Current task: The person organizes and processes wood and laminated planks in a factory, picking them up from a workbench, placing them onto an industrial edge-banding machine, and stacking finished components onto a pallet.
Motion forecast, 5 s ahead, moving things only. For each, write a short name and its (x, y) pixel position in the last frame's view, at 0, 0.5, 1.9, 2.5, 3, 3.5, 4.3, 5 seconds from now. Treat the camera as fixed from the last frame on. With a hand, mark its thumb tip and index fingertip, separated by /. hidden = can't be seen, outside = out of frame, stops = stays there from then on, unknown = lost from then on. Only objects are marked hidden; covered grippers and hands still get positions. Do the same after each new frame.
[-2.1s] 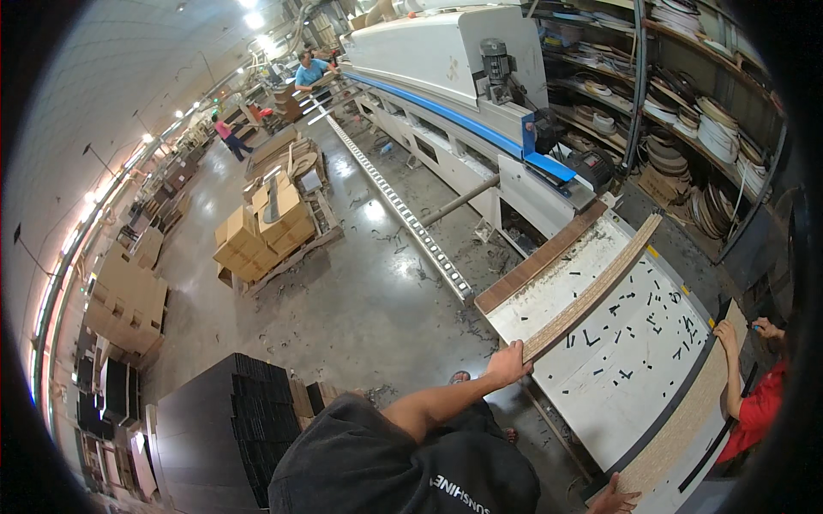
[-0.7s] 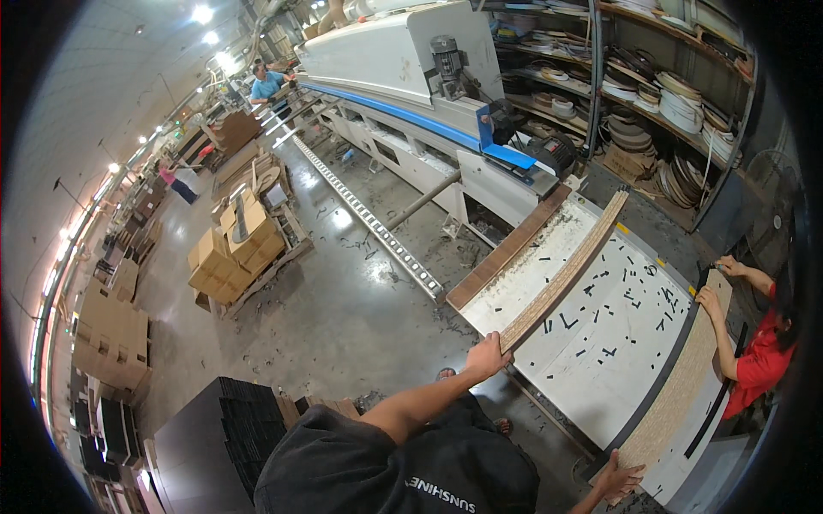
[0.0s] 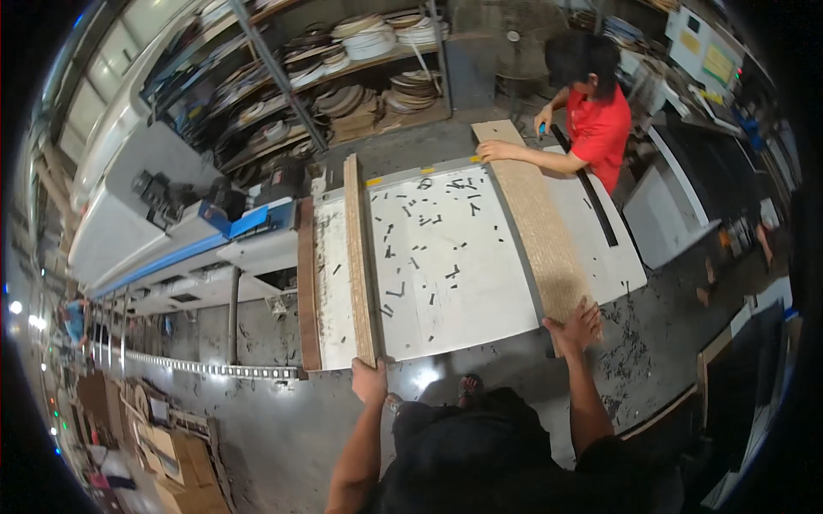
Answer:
bundle of black laminated planks: (531, 227) (531, 227) (532, 259) (529, 332) (572, 436) outside hidden hidden
narrow bundle of laminated planks: (359, 260) (331, 263) (293, 285) (293, 285) hidden hidden hidden hidden
left hand: (381, 360)/(363, 365) (376, 360)/(354, 362) (496, 244)/(526, 235) (468, 265)/(494, 255) (490, 364)/(516, 350) (543, 498)/(560, 499) outside unknown
right hand: (546, 324)/(587, 298) (583, 340)/(605, 347) (553, 400)/(535, 388) (558, 425)/(542, 412) (560, 448)/(574, 427) outside unknown

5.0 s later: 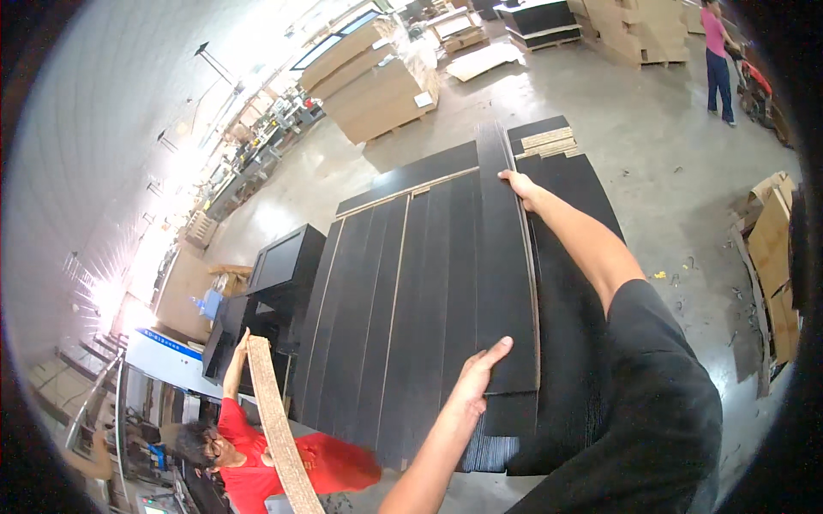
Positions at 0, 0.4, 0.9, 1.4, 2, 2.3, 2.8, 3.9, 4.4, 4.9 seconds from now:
bundle of black laminated planks: (508, 257) (511, 315) (517, 313) (515, 314) (553, 285) (541, 302) (516, 309) (522, 326) hidden hidden
left hand: (504, 338)/(510, 348) (490, 385)/(463, 373) (470, 427)/(474, 399) (529, 427)/(497, 366) (514, 424)/(501, 383) (521, 419)/(499, 395) (517, 417)/(501, 388) (471, 489)/(440, 474) outside unknown
right hand: (497, 171)/(493, 180) (532, 205)/(536, 197) (530, 399)/(549, 365) (540, 425)/(551, 347) (529, 432)/(553, 376) (538, 424)/(551, 386) (548, 417)/(554, 380) (564, 419)/(587, 384) outside outside

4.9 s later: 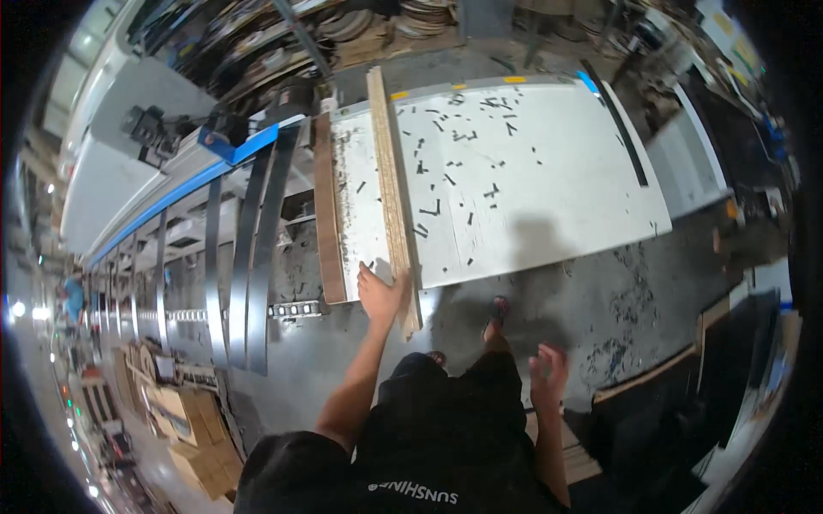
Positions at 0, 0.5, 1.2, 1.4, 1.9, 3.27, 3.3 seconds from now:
narrow bundle of laminated planks: (391, 202) (391, 202) (405, 192) (403, 193) (390, 181) (399, 186) (398, 186)
black laminated plank: (266, 244) (266, 244) (282, 234) (300, 217) (381, 178) (368, 182) (368, 182)
black laminated plank: (243, 248) (243, 248) (243, 248) (243, 248) (243, 248) (277, 237) (276, 233)
left hand: (404, 273)/(359, 263) (391, 275)/(357, 268) (317, 298)/(283, 283) (334, 282)/(300, 270) (383, 237)/(377, 226) (282, 249)/(283, 260) (283, 244)/(285, 255)
right hand: (533, 360)/(542, 348) (505, 294)/(507, 276) (399, 287)/(428, 261) (400, 283)/(427, 259) (390, 289)/(418, 272) (404, 301)/(427, 273) (403, 302)/(427, 273)

